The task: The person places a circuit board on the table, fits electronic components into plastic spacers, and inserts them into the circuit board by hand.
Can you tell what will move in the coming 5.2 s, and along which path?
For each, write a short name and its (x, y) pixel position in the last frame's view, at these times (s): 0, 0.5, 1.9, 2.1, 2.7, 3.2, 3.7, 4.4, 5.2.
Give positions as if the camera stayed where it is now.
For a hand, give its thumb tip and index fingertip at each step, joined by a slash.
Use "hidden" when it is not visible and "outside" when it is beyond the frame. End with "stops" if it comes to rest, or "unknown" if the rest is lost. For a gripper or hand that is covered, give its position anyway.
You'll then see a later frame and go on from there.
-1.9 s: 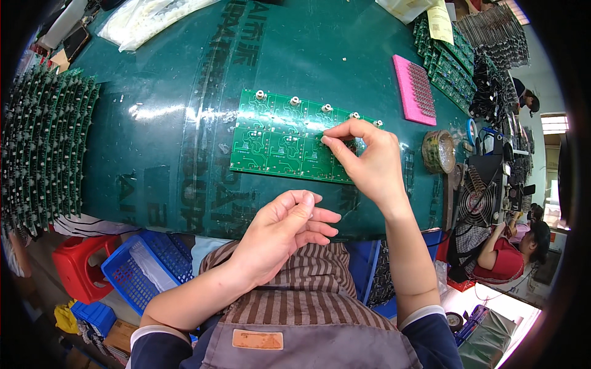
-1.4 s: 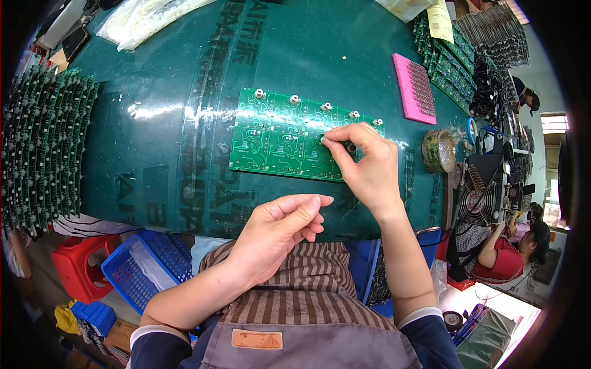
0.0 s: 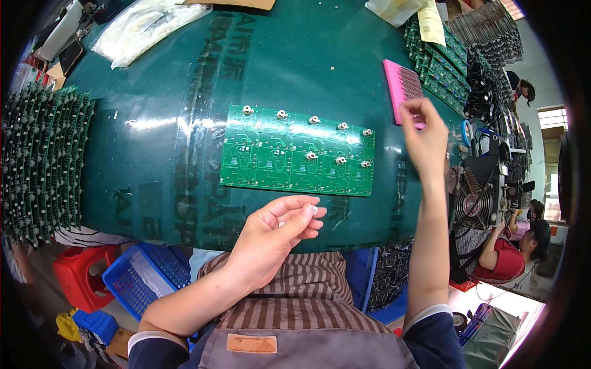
small metal electronic component: (402, 107) (319, 210) (282, 148) (281, 148) (280, 152) (280, 152) (280, 152) hidden hidden
small metal electronic component: hidden hidden hidden hidden hidden (378, 139) (308, 206) (267, 166) (248, 142)
left hand: (309, 208)/(319, 202) (300, 207)/(312, 202) (289, 211)/(308, 205) (290, 207)/(302, 201) (291, 217)/(300, 207) (296, 211)/(304, 198) (290, 212)/(299, 199) (270, 203)/(282, 190) (288, 225)/(299, 219)
right hand: (404, 114)/(406, 112) (324, 216)/(329, 209) (290, 149)/(296, 147) (290, 149)/(298, 149) (414, 113)/(418, 106) (382, 144)/(386, 142) (313, 213)/(316, 205) (278, 171)/(279, 163) (257, 144)/(263, 143)

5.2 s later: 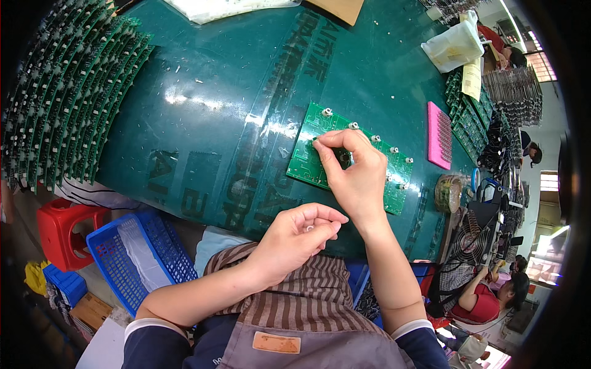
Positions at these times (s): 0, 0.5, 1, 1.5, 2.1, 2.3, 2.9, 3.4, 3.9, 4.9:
green circuit board: (344, 155) (344, 155) (355, 153) (357, 66) (361, 63) stops
green circuit board: hidden hidden hidden hidden (487, 158) (392, 178) (356, 181) stops
small metal electronic component: hidden hidden (374, 155) hidden hidden hidden (376, 65) stops
small metal electronic component: hidden hidden (340, 144) hidden hidden hidden (355, 53) stops
small metal electronic component: (316, 140) (316, 144) (317, 130) hidden hidden hidden hidden hidden hidden (338, 43)
left hand: (337, 224)/(344, 221) (334, 228)/(342, 217) (339, 187)/(354, 173) (335, 83)/(343, 73) (315, 56)/(326, 47) (315, 65)/(324, 55) outside outside (262, 4)/(246, 10) (362, 123)/(366, 138)
right hand: (322, 144)/(329, 145) (335, 149)/(342, 145) (456, 137)/(476, 113) (450, 131)/(466, 115) (466, 144)/(472, 135) (378, 192)/(388, 172) (423, 153)/(429, 145) (431, 138)/(442, 128) (434, 143)/(442, 132) (443, 143)/(445, 143)

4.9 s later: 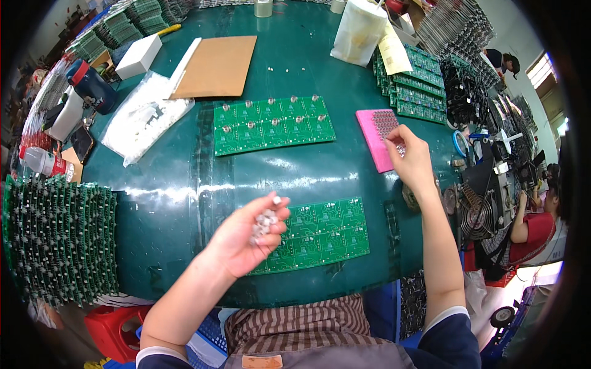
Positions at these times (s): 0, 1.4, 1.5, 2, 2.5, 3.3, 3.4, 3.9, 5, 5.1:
handful of white plastic spacers: (264, 222) (305, 267) (306, 268) (306, 268) (307, 267) (303, 262) (302, 262) (303, 263) (307, 267) (308, 265)
small metal electronic component: hidden hidden hidden hidden hidden hidden hidden (378, 174) (328, 201) (328, 201)
left hand: (270, 193)/(282, 203) (307, 244)/(325, 244) (309, 244)/(324, 243) (316, 247)/(330, 247) (317, 248)/(330, 244) (324, 253)/(331, 245) (322, 253)/(330, 245) (325, 253)/(331, 248) (310, 243)/(322, 236) (311, 243)/(323, 235)
right hand: (387, 144)/(389, 143) (361, 195)/(361, 191) (359, 194)/(360, 191) (359, 198)/(361, 194) (359, 195)/(359, 191) (391, 159)/(394, 155) (396, 155)/(399, 151) (383, 178)/(384, 174) (338, 199)/(339, 195) (338, 199)/(338, 195)

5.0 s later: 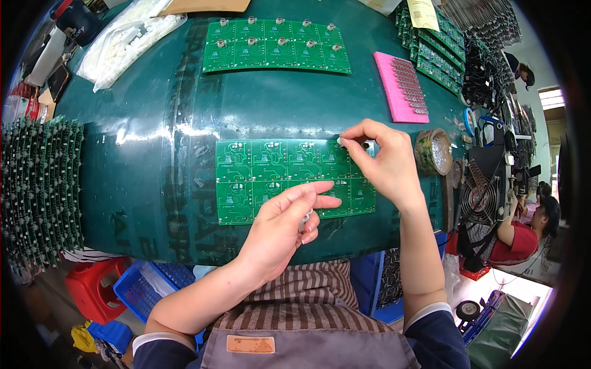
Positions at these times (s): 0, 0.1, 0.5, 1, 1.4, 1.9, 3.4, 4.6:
handful of white plastic spacers: (305, 220) (307, 218) (307, 213) (302, 212) (298, 211) (296, 213) (304, 226) (286, 218)
small metal electronic component: hidden hidden hidden hidden hidden (343, 197) (306, 142) (306, 144)
left hand: (313, 190)/(326, 183) (314, 189)/(327, 183) (308, 182)/(323, 186) (316, 188)/(331, 187) (326, 197)/(334, 189) (323, 199)/(334, 191) (305, 197)/(321, 194) (307, 203)/(318, 195)
right hand: (351, 142)/(352, 138) (350, 141)/(352, 137) (348, 145)/(349, 141) (399, 109)/(404, 105) (411, 98)/(415, 96) (345, 205)/(350, 196) (314, 144)/(319, 141) (344, 195)/(346, 183)

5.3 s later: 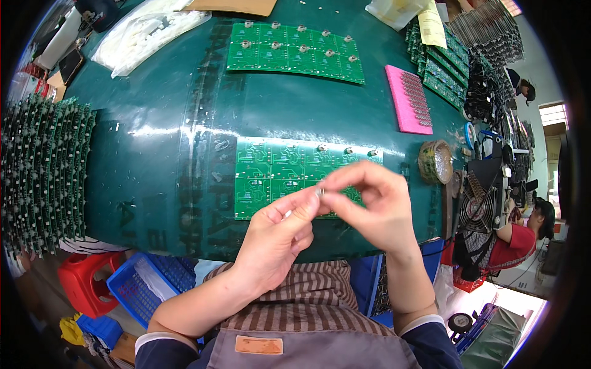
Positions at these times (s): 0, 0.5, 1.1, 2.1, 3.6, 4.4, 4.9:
handful of white plastic spacers: (287, 214) (294, 228) (291, 225) (282, 214) hidden hidden (263, 227)
small metal electronic component: (320, 193) (293, 139) (292, 144) stops
small metal electronic component: hidden hidden hidden (356, 156) (259, 137) (254, 138) (257, 143)
left hand: (310, 195)/(324, 191) (295, 198)/(314, 193) (292, 195)/(317, 195) (308, 203)/(318, 193) (290, 201)/(307, 201) (294, 201)/(314, 199) (291, 210)/(296, 200)
right hand: (328, 194)/(329, 182) (303, 138)/(302, 133) (304, 148)/(304, 141) (364, 160)/(368, 151) (268, 134)/(269, 130) (265, 134)/(269, 132) (318, 127)/(319, 121)

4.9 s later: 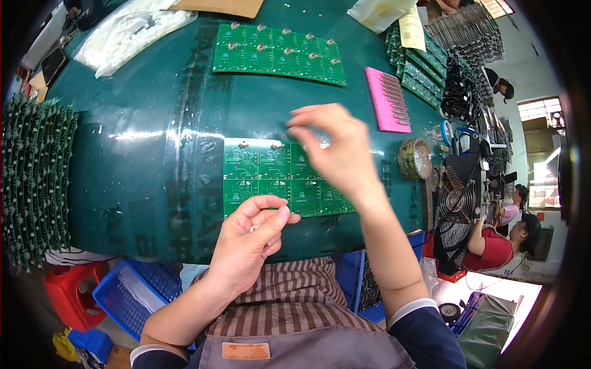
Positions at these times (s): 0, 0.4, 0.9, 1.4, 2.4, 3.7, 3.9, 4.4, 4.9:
handful of white plastic spacers: (254, 228) (264, 227) (276, 227) (274, 232) hidden (268, 246) (269, 236) (273, 239) (270, 253)
small metal electronic component: hidden hidden (331, 209) (314, 218) (247, 178) stops
small metal electronic component: hidden hidden hidden hidden hidden hidden (366, 120) (311, 228) (287, 179)
left hand: (281, 210)/(285, 200) (290, 213)/(298, 201) (300, 213)/(307, 205) (304, 219)/(305, 210) (255, 223)/(279, 225) (291, 235)/(298, 225) (293, 228)/(298, 217) (300, 232)/(303, 217) (267, 221)/(284, 215)
right hand: (304, 128)/(305, 122) (400, 117)/(404, 115) (333, 208)/(337, 198) (318, 222)/(320, 214) (260, 174)/(262, 171) (398, 99)/(401, 98) (373, 132)/(375, 127) (317, 234)/(320, 226) (297, 178)/(300, 173)

